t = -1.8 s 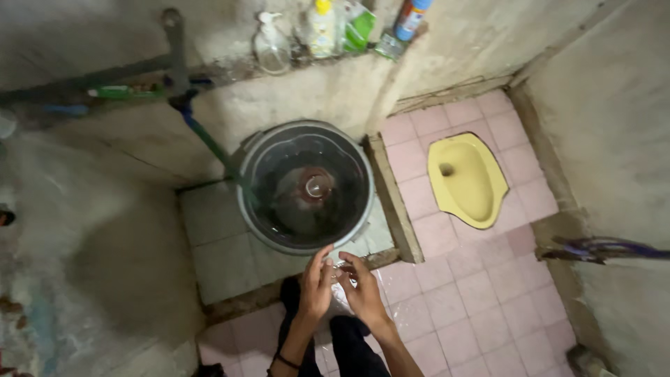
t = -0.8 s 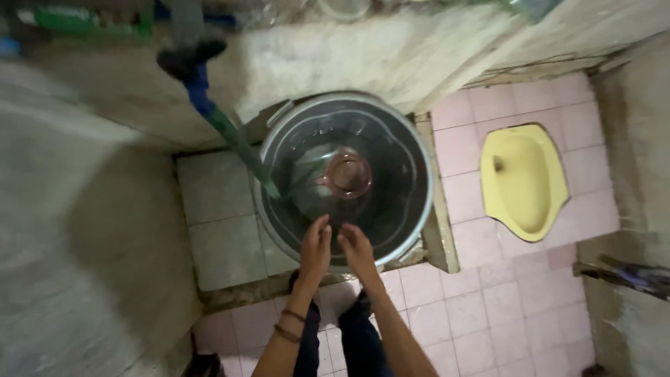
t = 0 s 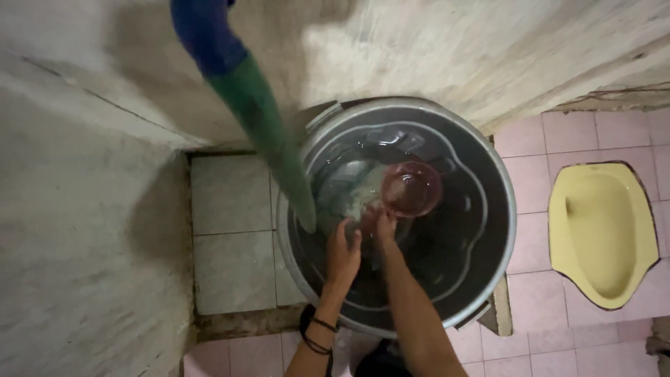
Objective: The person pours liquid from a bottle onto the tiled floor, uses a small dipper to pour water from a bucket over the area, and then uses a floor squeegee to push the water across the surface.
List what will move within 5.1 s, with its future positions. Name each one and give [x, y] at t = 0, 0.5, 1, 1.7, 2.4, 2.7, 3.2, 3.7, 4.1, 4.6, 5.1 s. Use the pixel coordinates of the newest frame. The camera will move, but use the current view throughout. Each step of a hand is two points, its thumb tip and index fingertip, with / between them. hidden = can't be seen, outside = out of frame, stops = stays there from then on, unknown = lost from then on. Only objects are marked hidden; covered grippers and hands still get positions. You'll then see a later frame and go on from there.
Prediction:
red plastic water dipper: [410, 190] [379, 211] [444, 238] outside outside outside outside outside outside outside outside
left hand: [358, 228]/[349, 218] [370, 246]/[365, 232] [410, 291]/[412, 266] outside outside outside outside outside outside outside outside
right hand: [382, 199]/[375, 196] [383, 230]/[381, 232] [436, 294]/[429, 299] outside outside outside outside outside outside outside outside

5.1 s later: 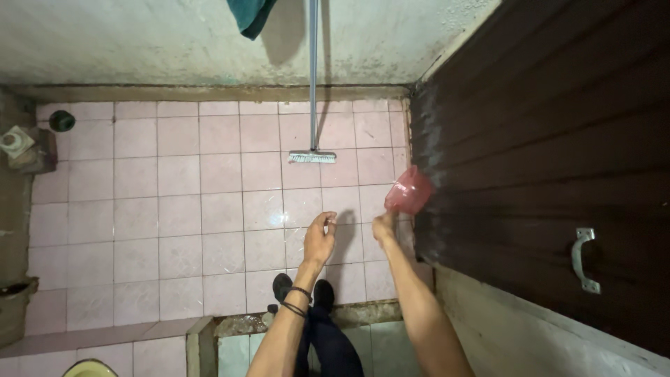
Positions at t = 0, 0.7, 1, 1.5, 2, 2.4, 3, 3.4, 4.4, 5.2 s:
red plastic water dipper: [410, 192] [312, 233] [280, 266] [252, 316] outside outside outside outside outside outside
left hand: [332, 222]/[334, 215] [316, 279]/[323, 277] [290, 316]/[296, 318] outside/[262, 376] outside outside outside outside outside outside
right hand: [383, 210]/[391, 200] [322, 286]/[317, 273] [295, 325]/[295, 319] [261, 371]/[264, 368] outside outside outside outside outside outside

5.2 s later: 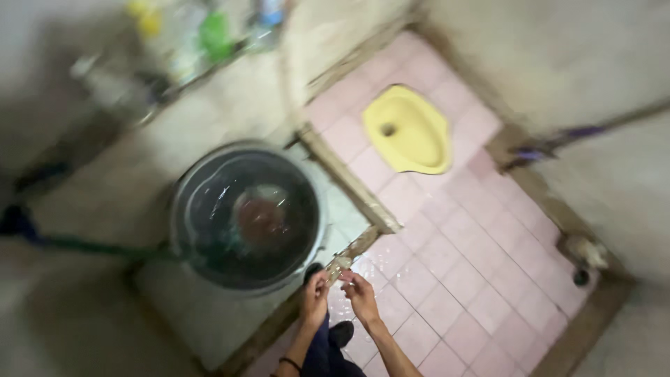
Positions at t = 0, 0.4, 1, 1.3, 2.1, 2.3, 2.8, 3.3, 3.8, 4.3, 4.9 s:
blue cleaner bottle: [269, 15] [269, 15] [269, 15] [269, 15] [296, 31] [295, 32] [310, 28] [428, 97] [484, 264] [489, 355] [477, 358]
orange bottle cap: hidden outside outside outside outside outside outside [451, 44] [555, 244] [577, 370] [577, 353]
left hand: [328, 280]/[326, 273] [415, 292]/[416, 282] [426, 233]/[425, 222] [359, 124]/[356, 114] outside outside outside [476, 34]/[473, 9] [568, 254]/[575, 245] outside/[587, 373] [592, 371]/[585, 357]
right hand: [345, 284]/[342, 273] [425, 310]/[424, 297] [431, 241]/[427, 233] [372, 152]/[373, 141] [289, 14]/outside [284, 10]/outside [305, 1]/outside [431, 78]/[456, 56] [507, 253]/[536, 253] [521, 361]/[548, 373] [516, 366]/outside

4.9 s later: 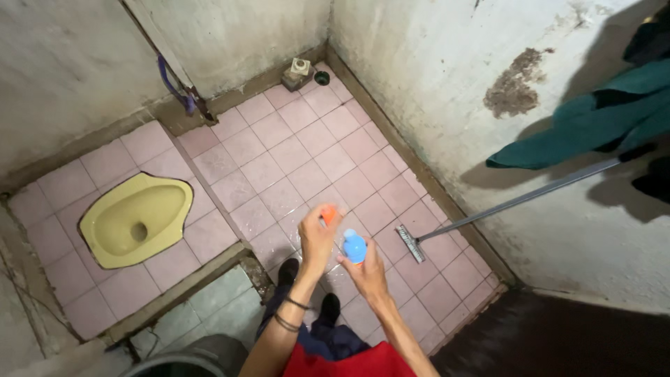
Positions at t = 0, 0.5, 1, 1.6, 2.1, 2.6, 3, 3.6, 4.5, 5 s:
blue cleaner bottle: [355, 248] [336, 225] [325, 229] [298, 242] [309, 247] [353, 254] [373, 269] [358, 278] [316, 266] [301, 260]
orange bottle cap: [329, 214] [275, 203] [264, 204] [235, 225] [241, 237] [288, 226] [323, 230] [315, 232] [289, 266] [274, 268]
left hand: [341, 212]/[332, 209] [286, 199]/[285, 200] [275, 201]/[275, 201] [245, 218]/[244, 218] [247, 228]/[246, 229] [297, 221]/[294, 221] [331, 227]/[328, 227] [323, 228]/[320, 226] [294, 254]/[297, 258] [286, 255]/[286, 257]
right hand: [340, 258]/[359, 241] [332, 201]/[330, 212] [316, 206]/[318, 221] [275, 228]/[294, 238] [287, 233]/[302, 239] [344, 233]/[347, 246] [372, 246]/[369, 259] [342, 263]/[361, 262] [304, 266]/[306, 256] [289, 253]/[286, 257]

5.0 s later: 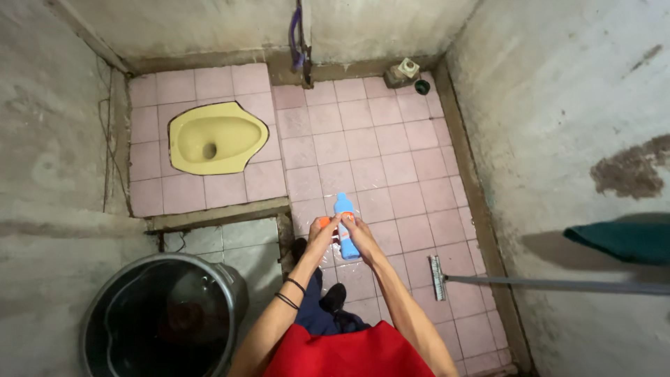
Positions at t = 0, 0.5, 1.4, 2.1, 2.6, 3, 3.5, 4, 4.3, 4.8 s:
blue cleaner bottle: [348, 227] [334, 201] [326, 181] [346, 174] [303, 153] [281, 154] [222, 159] [162, 162] [164, 193] [193, 211]
orange bottle cap: [322, 222] [311, 200] [306, 178] [328, 171] [282, 161] [262, 166] [207, 172] [142, 175] [144, 208] [179, 225]
left hand: [337, 216]/[334, 219] [324, 194]/[321, 196] [318, 176]/[315, 178] [340, 167]/[336, 170] [291, 153]/[291, 156] [268, 155]/[267, 158] [213, 158]/[219, 164] [149, 159]/[156, 167] [152, 189]/[160, 197] [184, 212]/[191, 216]
right hand: [344, 214]/[337, 218] [326, 188]/[323, 195] [319, 167]/[318, 178] [343, 163]/[341, 172] [293, 145]/[299, 152] [268, 146]/[278, 156] [206, 151]/[215, 166] [145, 154]/[158, 168] [145, 187]/[165, 198] [173, 206]/[189, 217]

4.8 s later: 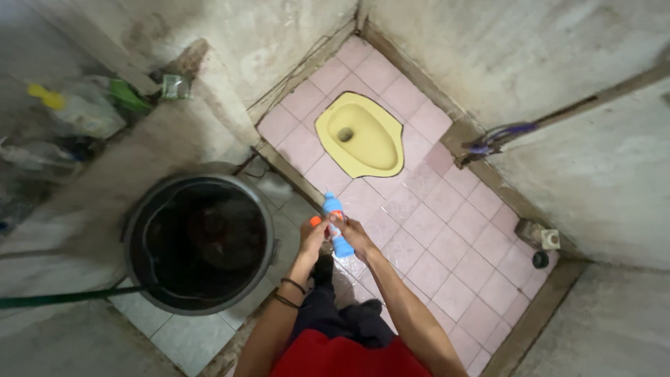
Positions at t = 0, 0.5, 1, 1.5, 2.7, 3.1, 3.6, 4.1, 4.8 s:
blue cleaner bottle: [337, 225] [376, 282] [403, 310] [437, 360] outside outside outside outside outside
orange bottle cap: [315, 221] [355, 268] [385, 288] [407, 316] outside outside outside outside outside
left hand: [329, 217]/[329, 223] [374, 267]/[370, 274] [399, 294]/[395, 298] [421, 326]/[414, 324] outside outside outside outside outside
right hand: [333, 216]/[328, 225] [374, 270]/[366, 284] [408, 302]/[394, 308] [443, 354]/[433, 353] outside outside outside outside outside

